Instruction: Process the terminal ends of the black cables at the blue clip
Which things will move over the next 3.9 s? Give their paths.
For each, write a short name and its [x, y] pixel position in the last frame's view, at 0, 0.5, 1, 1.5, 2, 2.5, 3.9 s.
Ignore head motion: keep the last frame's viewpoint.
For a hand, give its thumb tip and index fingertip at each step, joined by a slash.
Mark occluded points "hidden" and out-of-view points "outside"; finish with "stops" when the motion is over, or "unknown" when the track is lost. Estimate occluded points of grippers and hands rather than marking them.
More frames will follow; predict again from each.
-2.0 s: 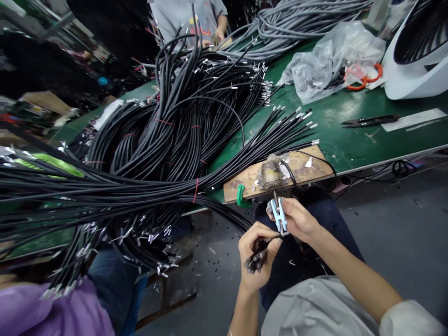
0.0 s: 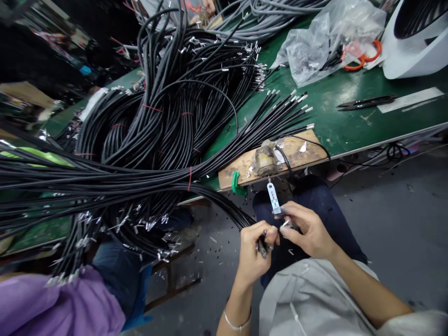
left hand: [275, 227]/[276, 249] [280, 226]/[276, 237] [281, 229]/[276, 234] [277, 220]/[274, 225] [283, 233]/[283, 233] [283, 238]/[280, 241] [283, 234]/[286, 237]
right hand: [281, 230]/[276, 221] [284, 221]/[284, 225] [277, 198]/[286, 205] [274, 182]/[268, 199] [291, 232]/[289, 224] [279, 238]/[280, 232] [283, 222]/[286, 230]

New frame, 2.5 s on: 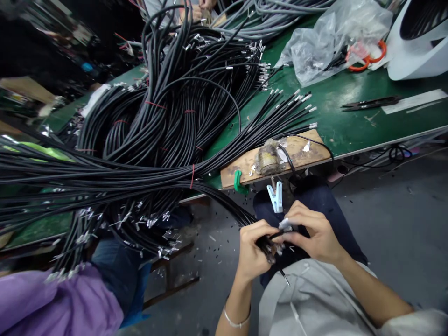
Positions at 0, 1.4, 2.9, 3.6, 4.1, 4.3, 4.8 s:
left hand: [286, 237]/[283, 240] [286, 234]/[288, 236] [273, 226]/[276, 240] [286, 238]/[284, 240] [279, 226]/[277, 227] [280, 220]/[281, 222] [288, 229]/[290, 234]
right hand: [282, 237]/[283, 231] [286, 221]/[288, 230] [282, 220]/[281, 226] [285, 227]/[291, 240] [278, 182]/[269, 197] [278, 182]/[269, 199] [294, 243]/[292, 232]

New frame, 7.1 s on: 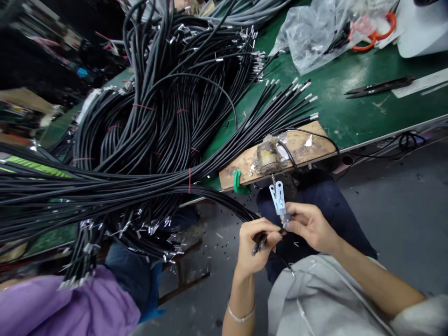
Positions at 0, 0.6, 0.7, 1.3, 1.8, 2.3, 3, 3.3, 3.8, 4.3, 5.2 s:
left hand: [282, 234]/[282, 238] [274, 223]/[278, 237] [276, 224]/[279, 237] [280, 232]/[275, 230] [286, 227]/[284, 227] [291, 229]/[291, 226] [284, 226]/[288, 238] [284, 226]/[287, 233] [291, 223]/[291, 229] [282, 221]/[285, 242] [285, 231]/[285, 235]
right hand: [283, 224]/[283, 227] [288, 223]/[287, 212] [287, 225]/[282, 215] [273, 183]/[272, 199] [292, 178]/[279, 195] [291, 223]/[290, 223] [289, 217]/[289, 224] [296, 214]/[296, 205] [298, 216]/[297, 210] [293, 217]/[288, 208] [291, 221]/[295, 236]

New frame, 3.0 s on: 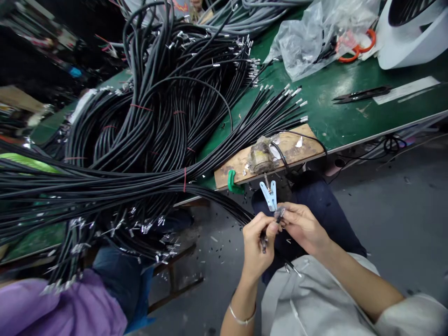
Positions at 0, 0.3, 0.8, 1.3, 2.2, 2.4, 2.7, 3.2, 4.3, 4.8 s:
left hand: [276, 222]/[280, 234] [277, 223]/[280, 230] [284, 220]/[283, 225] [275, 217]/[278, 238] [277, 226]/[278, 231] [280, 221]/[278, 224] [272, 228]/[270, 227] [275, 219]/[275, 222] [277, 225]/[277, 228] [285, 228]/[285, 232]
right hand: [281, 213]/[281, 220] [287, 211]/[288, 202] [289, 213]/[289, 207] [285, 213]/[280, 205] [282, 216]/[286, 231] [278, 205]/[290, 215] [272, 179]/[263, 196] [279, 173]/[267, 195] [282, 218]/[278, 225] [281, 208]/[289, 221]

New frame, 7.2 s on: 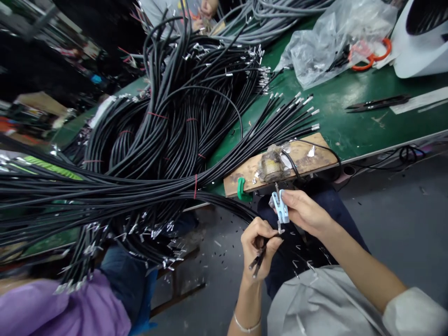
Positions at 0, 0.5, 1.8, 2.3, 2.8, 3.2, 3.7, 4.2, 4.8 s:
left hand: [280, 238]/[276, 241] [286, 238]/[283, 241] [282, 234]/[285, 241] [288, 236]/[288, 236] [301, 252]/[305, 251] [305, 259]/[309, 259] [305, 257]/[308, 262] [302, 248]/[304, 251] [302, 247]/[304, 251]
right hand: [280, 194]/[278, 208] [303, 196]/[293, 204] [289, 224]/[282, 233] [302, 221]/[301, 210] [320, 269]/[318, 260] [323, 245]/[321, 248] [315, 249]/[339, 273] [317, 269]/[311, 268] [315, 276]/[305, 270]

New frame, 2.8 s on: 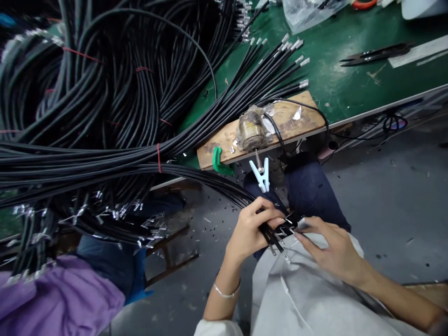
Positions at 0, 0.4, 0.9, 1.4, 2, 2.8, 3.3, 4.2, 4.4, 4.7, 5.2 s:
left hand: [283, 220]/[287, 219] [287, 226]/[290, 225] [286, 224]/[289, 228] [284, 216]/[286, 218] [284, 215]/[286, 219] [285, 223]/[286, 222] [262, 228]/[267, 239] [260, 221]/[266, 232] [259, 223]/[265, 232] [254, 223]/[261, 234] [259, 219]/[264, 235]
right hand: [300, 233]/[299, 226] [304, 211]/[302, 215] [296, 216]/[318, 235] [297, 234]/[291, 233] [295, 239]/[286, 235] [304, 225]/[301, 215] [280, 214]/[274, 217] [268, 209]/[276, 229] [271, 212]/[272, 224] [278, 207]/[274, 198] [270, 214]/[269, 204]

